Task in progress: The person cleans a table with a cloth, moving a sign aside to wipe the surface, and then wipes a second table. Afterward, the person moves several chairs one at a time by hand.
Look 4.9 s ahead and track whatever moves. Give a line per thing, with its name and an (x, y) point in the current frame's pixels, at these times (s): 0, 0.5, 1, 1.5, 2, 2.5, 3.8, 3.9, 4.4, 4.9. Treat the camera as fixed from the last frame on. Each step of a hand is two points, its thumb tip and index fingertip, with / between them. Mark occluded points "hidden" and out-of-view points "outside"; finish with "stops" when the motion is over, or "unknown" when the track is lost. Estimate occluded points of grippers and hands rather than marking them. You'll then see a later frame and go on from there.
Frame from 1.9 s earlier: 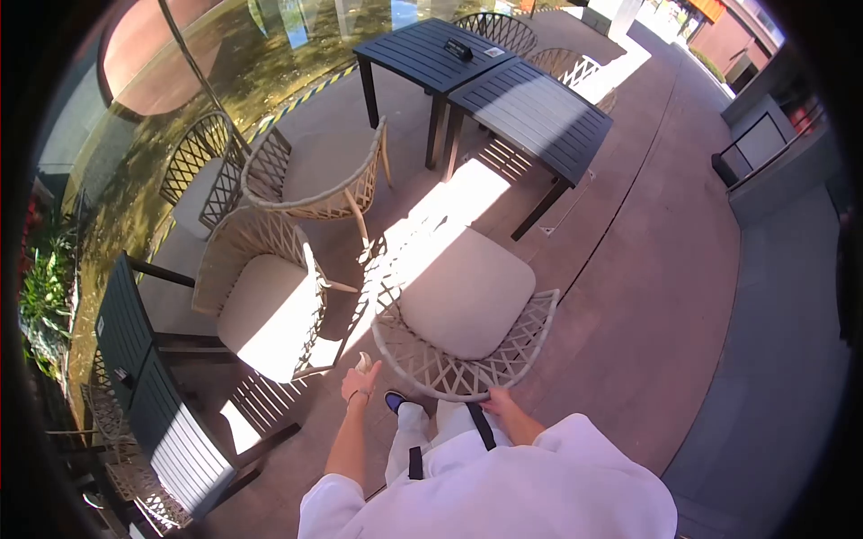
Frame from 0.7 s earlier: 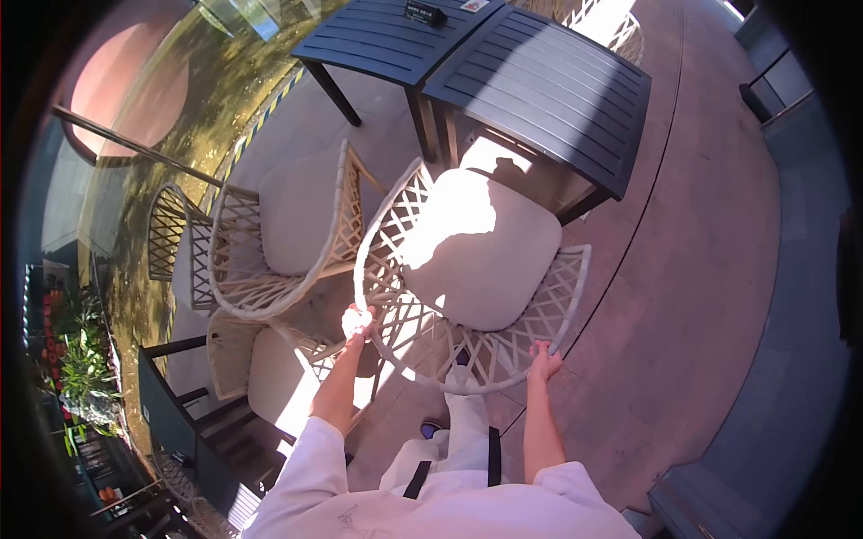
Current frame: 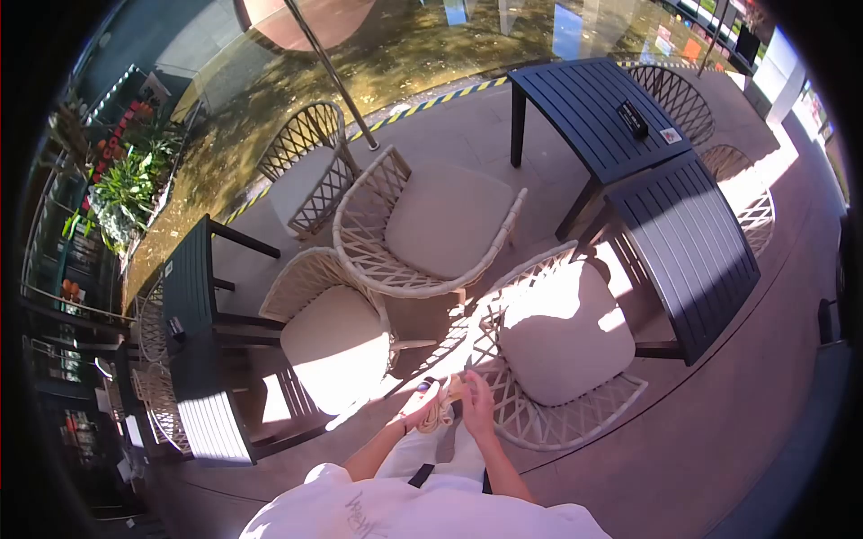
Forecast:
beige woven chair with cushion: (429, 225) (429, 225) (422, 229) (427, 218) (453, 172) (465, 158) (343, 112) stops
beige cleaning cloth: (437, 408) (372, 373) (342, 299) (361, 245) (379, 196) (397, 155) (353, 105) (348, 98) (343, 99) (358, 120)
left hand: (438, 384)/(442, 402) (375, 351)/(383, 369) (338, 297)/(343, 310) (344, 235)/(336, 238) (379, 153)/(374, 152) (398, 150)/(398, 168) (341, 105)/(348, 112) (335, 95)/(344, 107) (329, 108)/(343, 100) (347, 133)/(356, 137)
right hand: (466, 387)/(471, 376) (386, 364)/(383, 350) (433, 276)/(441, 273) (490, 234)/(500, 245) (510, 215)/(516, 225) (528, 211)/(530, 225) (360, 88)/(361, 96) (354, 82)/(356, 89) (309, 101)/(317, 99) (310, 115)/(309, 116)

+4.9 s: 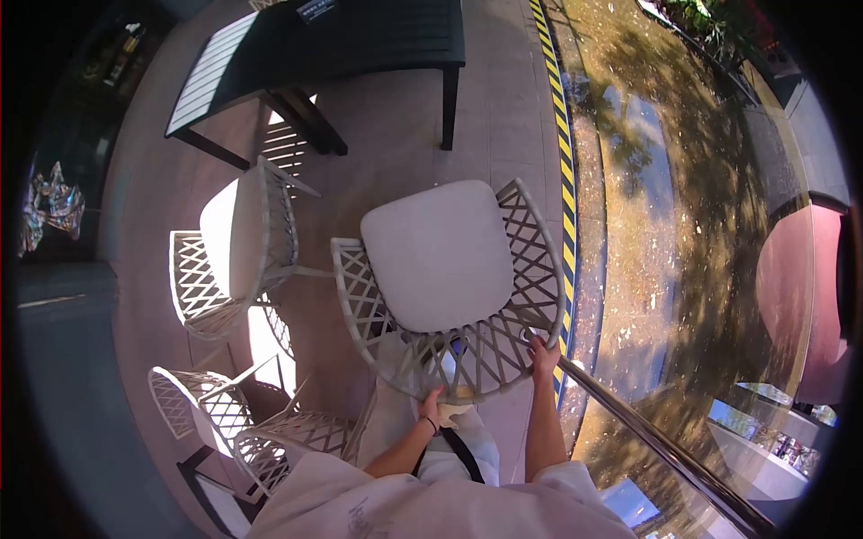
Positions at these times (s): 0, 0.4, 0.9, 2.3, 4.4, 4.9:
beige woven chair with cushion: (444, 279) (427, 244) (375, 200) (361, 185) stops
beige woven chair with cushion: (236, 249) (236, 249) (236, 249) (233, 252) (201, 182) (201, 182)
beige cleaning cloth: (452, 410) (421, 345) (323, 289) (235, 325) (177, 277) (92, 209)
left hand: (438, 387)/(436, 388) (392, 318)/(398, 319) (306, 259)/(312, 260) (207, 330)/(211, 345) (156, 277)/(159, 281) (88, 212)/(92, 217)
right hand: (534, 339)/(544, 331) (522, 272)/(525, 262) (428, 247)/(439, 237) (240, 284)/(267, 278) (194, 268)/(208, 280) (92, 209)/(98, 203)

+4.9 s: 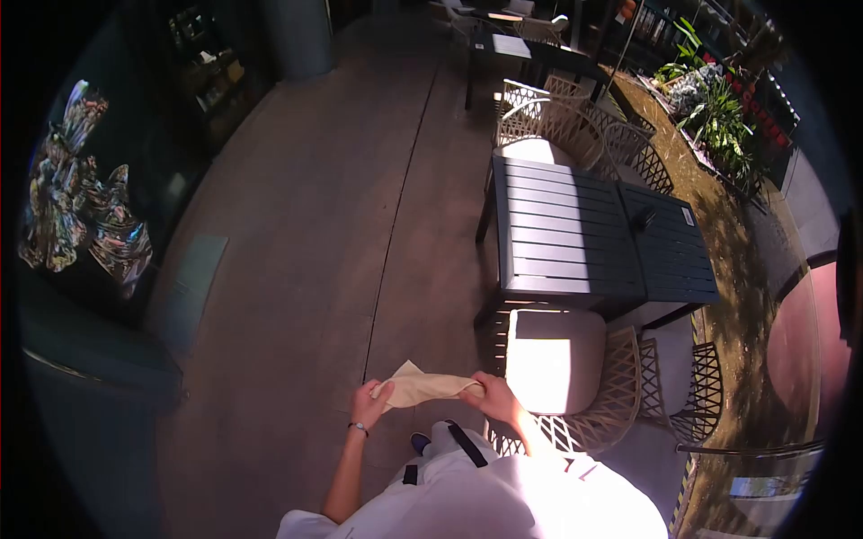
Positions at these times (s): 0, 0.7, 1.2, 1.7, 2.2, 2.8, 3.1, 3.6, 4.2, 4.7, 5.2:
beige woven chair with cushion: (546, 137) (546, 137) (546, 137) (546, 137) (546, 137) (556, 140) (539, 142) (525, 134) (533, 142) (534, 150) (533, 153)
beige cleaning cloth: (426, 385) (398, 194) (409, 127) (471, 81) (514, 81) (547, 103) (522, 102) (500, 96) (525, 108) (525, 97) (510, 76)
left hand: (394, 384)/(390, 390) (373, 192)/(369, 197) (397, 128)/(395, 134) (477, 67)/(475, 71) (532, 74)/(539, 74) (565, 108)/(574, 108) (541, 106)/(546, 108) (512, 99)/(517, 101) (539, 109)/(534, 111) (532, 97)/(532, 101) (519, 84)/(519, 87)
right hand: (465, 393)/(472, 383) (433, 187)/(426, 192) (428, 117)/(424, 125) (480, 90)/(476, 91) (517, 94)/(514, 91) (532, 111)/(526, 112) (507, 110)/(499, 114) (491, 106)/(482, 108) (499, 110)/(492, 113) (501, 115)/(494, 119) (500, 120)/(495, 120)

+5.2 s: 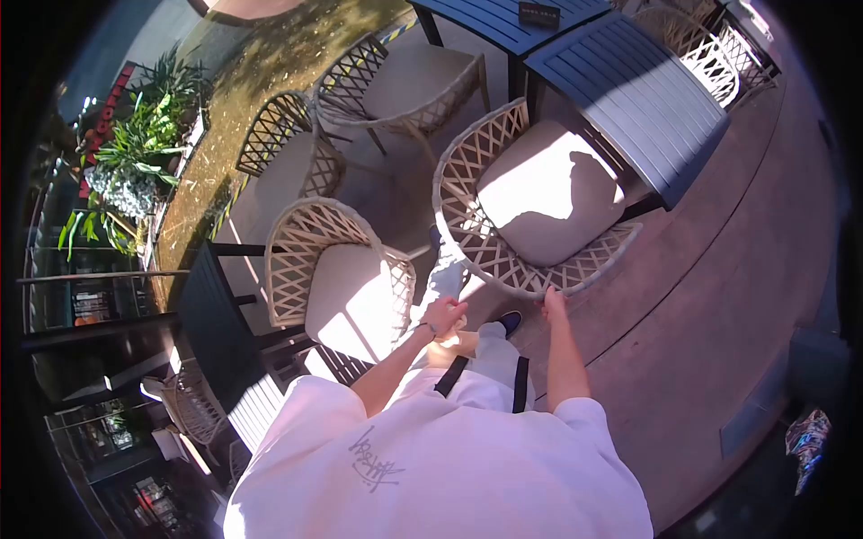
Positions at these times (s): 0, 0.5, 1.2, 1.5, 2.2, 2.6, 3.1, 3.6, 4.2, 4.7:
beige woven chair with cushion: (401, 85) (401, 85) (401, 85) (401, 85) (399, 83) (404, 87) (422, 80) (416, 81) stops
beige cleaning cloth: (450, 346) (447, 274) (412, 158) (376, 165) (328, 81) (333, 79) (353, 58) (339, 74) (304, 147) (324, 183)
left hand: (467, 308)/(458, 308) (446, 238)/(447, 247) (396, 125)/(400, 140) (349, 139)/(353, 150) (326, 71)/(318, 74) (332, 67)/(327, 70) (353, 47)/(349, 50) (333, 69)/(327, 76) (289, 157)/(297, 159) (311, 178)/(324, 186)
right hand: (552, 284)/(548, 294) (485, 280)/(485, 293) (442, 144)/(438, 147) (404, 148)/(412, 156) (442, 99)/(452, 105) (432, 110)/(436, 114) (440, 106)/(445, 111) (437, 104)/(455, 108) (296, 133)/(309, 133) (313, 107)/(316, 99)

